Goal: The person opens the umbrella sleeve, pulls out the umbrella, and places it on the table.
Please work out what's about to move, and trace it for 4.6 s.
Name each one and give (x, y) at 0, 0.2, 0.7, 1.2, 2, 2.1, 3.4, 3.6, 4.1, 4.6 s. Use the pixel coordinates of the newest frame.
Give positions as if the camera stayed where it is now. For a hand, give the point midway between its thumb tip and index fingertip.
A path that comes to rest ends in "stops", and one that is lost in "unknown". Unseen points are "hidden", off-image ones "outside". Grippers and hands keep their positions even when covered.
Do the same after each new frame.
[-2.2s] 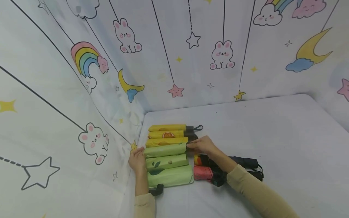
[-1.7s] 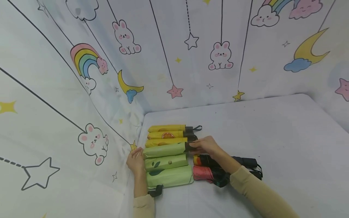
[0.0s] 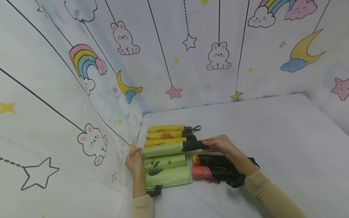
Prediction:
navy and yellow folded umbrella: (195, 145) (195, 145) (198, 144) (201, 144) (206, 144) (207, 144) (216, 146) (218, 146) (221, 147) (223, 148)
right hand: (205, 142) (206, 143) (210, 142) (214, 142) (224, 142) (225, 142) (243, 144) (245, 145) (248, 146) (250, 147)

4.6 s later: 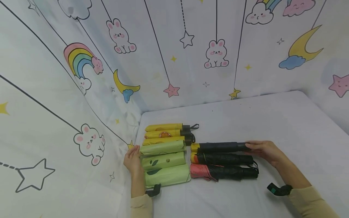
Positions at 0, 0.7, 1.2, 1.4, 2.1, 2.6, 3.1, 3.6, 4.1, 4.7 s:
left hand: (138, 150) (137, 149) (136, 148) (135, 147) (137, 145) (140, 144) (141, 142) stops
right hand: (248, 145) (247, 147) (246, 142) (243, 137) (219, 135) (206, 137) (199, 138) (193, 141) stops

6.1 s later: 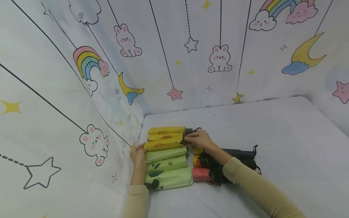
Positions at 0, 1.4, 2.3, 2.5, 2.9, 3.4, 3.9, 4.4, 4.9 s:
navy and yellow folded umbrella: (187, 140) (192, 138) (195, 137) (196, 137) (198, 138) (200, 138) (203, 138) (207, 138) (211, 138)
right hand: (187, 138) (199, 134) (206, 134) (207, 133) (210, 134) (215, 134) (220, 133) (226, 133) (231, 133)

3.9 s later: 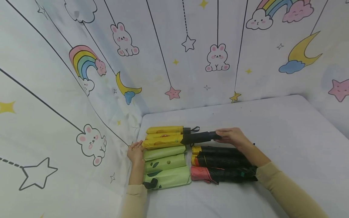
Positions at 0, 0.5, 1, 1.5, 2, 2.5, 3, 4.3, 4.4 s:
navy and yellow folded umbrella: (201, 137) (205, 137) (209, 137) (212, 137) (215, 138) (218, 139) (220, 140) (223, 142) (223, 142)
right hand: (218, 132) (224, 132) (229, 132) (234, 133) (239, 134) (243, 135) (245, 137) (225, 131) (221, 131)

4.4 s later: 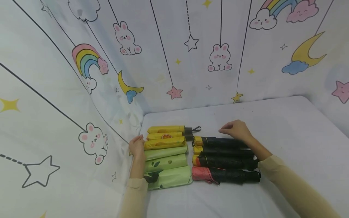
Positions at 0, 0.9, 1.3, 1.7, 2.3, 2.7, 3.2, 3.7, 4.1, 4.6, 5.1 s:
navy and yellow folded umbrella: (189, 137) (189, 137) (189, 137) (188, 136) (187, 136) (185, 134) (184, 132) (186, 131) (189, 130) (191, 130) (194, 130)
right hand: (223, 131) (200, 132) (197, 135) (193, 137) (191, 137) (190, 132) (188, 129) (191, 127) (196, 126) (202, 126) (206, 126)

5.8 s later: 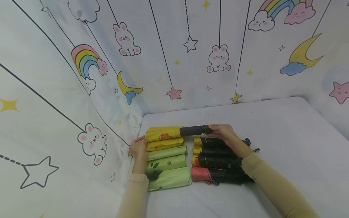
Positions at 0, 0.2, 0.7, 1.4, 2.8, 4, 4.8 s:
navy and yellow folded umbrella: (196, 130) (197, 130) (200, 129) (203, 129) (216, 131) (221, 133) (221, 135)
right hand: (211, 126) (214, 126) (218, 125) (225, 125) (240, 127) (245, 130) (244, 130)

